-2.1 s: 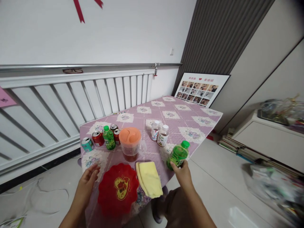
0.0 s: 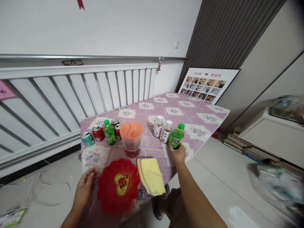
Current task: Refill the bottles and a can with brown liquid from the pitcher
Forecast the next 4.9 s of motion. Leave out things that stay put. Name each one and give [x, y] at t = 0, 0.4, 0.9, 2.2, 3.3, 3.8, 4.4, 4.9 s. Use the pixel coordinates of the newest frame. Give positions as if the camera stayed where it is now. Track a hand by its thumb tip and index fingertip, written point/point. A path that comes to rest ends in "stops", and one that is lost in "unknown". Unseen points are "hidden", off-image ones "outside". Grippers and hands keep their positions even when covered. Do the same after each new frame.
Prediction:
small green bottle: [110, 133] [110, 133] [110, 133] [110, 133] [110, 133] [110, 131] [105, 139] [114, 167]
green bottle cap: [106, 122] [106, 122] [106, 122] [106, 122] [106, 122] [107, 121] [93, 124] [106, 155]
left hand: [94, 171]/[94, 169] [94, 172]/[94, 170] [95, 172]/[94, 169] [98, 168]/[97, 168] [110, 134]/[102, 129] [113, 131]/[105, 125] [105, 136]/[99, 130] [115, 173]/[109, 155]

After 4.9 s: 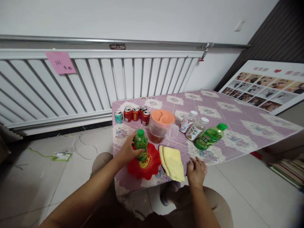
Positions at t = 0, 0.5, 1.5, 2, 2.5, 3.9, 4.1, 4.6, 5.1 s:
green bottle cap: [141, 132] [145, 140] [143, 139] stops
left hand: [142, 150]/[139, 134] [146, 155]/[142, 141] stops
right hand: [190, 162]/[188, 158] [188, 153]/[191, 149] [142, 140]/[147, 131] [144, 140]/[147, 134] [142, 141]/[149, 131] [143, 141]/[149, 130] [142, 141]/[146, 135] stops

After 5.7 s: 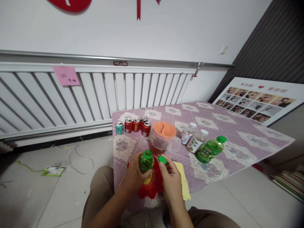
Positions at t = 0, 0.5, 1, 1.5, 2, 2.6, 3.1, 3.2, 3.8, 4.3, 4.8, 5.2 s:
green bottle cap: [162, 160] [162, 168] [162, 171] [150, 181] [141, 184] [135, 188] [123, 160] [123, 158] [130, 151] stops
left hand: [149, 170]/[143, 154] [148, 171]/[141, 152] [148, 177]/[147, 167] [149, 188]/[150, 178] [139, 191]/[143, 183] [134, 195]/[139, 187] [124, 164]/[124, 159] [124, 161]/[125, 156] [128, 153]/[129, 146] [140, 163]/[139, 146] [146, 169]/[146, 152] [147, 167]/[143, 151]
right hand: [159, 160]/[160, 155] [159, 169]/[158, 161] [159, 173]/[159, 164] [154, 191]/[147, 176] [147, 193]/[137, 179] [143, 196]/[131, 181] [143, 198]/[137, 188] [144, 199]/[137, 190] [148, 197]/[142, 189] [158, 192]/[153, 190] [160, 194]/[155, 192] [158, 195]/[153, 193]

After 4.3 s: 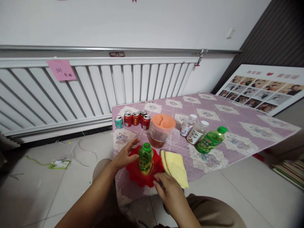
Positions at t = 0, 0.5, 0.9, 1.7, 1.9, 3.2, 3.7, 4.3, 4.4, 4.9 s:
folded yellow cloth: [175, 168] [175, 168] [175, 168] [175, 168] [175, 168] [171, 162] [172, 165] [174, 168] stops
left hand: [139, 155]/[138, 139] [145, 160]/[145, 144] [146, 159]/[142, 143] [145, 162]/[141, 144] [145, 162]/[140, 144] [146, 162]/[141, 144] [145, 161]/[141, 145] [145, 163]/[141, 147] stops
right hand: [157, 181]/[153, 180] [159, 183]/[154, 181] [157, 184]/[152, 182] [155, 185]/[151, 183] [162, 177]/[157, 175] [175, 175]/[176, 162] [170, 178]/[168, 166] [167, 160]/[162, 153] stops

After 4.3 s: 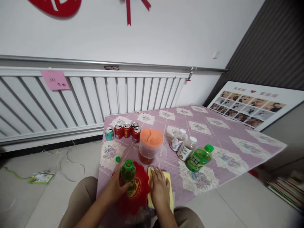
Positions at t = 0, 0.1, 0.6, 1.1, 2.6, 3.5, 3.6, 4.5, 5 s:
small green bottle: [128, 175] [128, 176] [130, 177] [130, 175] [131, 172] [132, 171] stops
clear pitcher with orange lid: [150, 146] [150, 146] [150, 146] [150, 146] hidden [164, 158] [164, 161] [161, 166] [160, 166]

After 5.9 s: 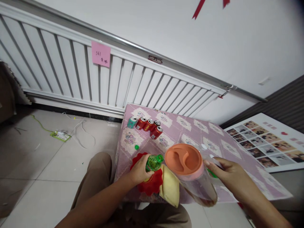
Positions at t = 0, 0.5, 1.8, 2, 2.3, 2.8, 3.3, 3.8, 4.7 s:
right hand: [199, 159]/[211, 173] [199, 161]/[204, 169] [199, 158]/[208, 169] [199, 157]/[208, 169] [199, 158]/[206, 167] [199, 158]/[209, 169] [199, 159]/[209, 167] stops

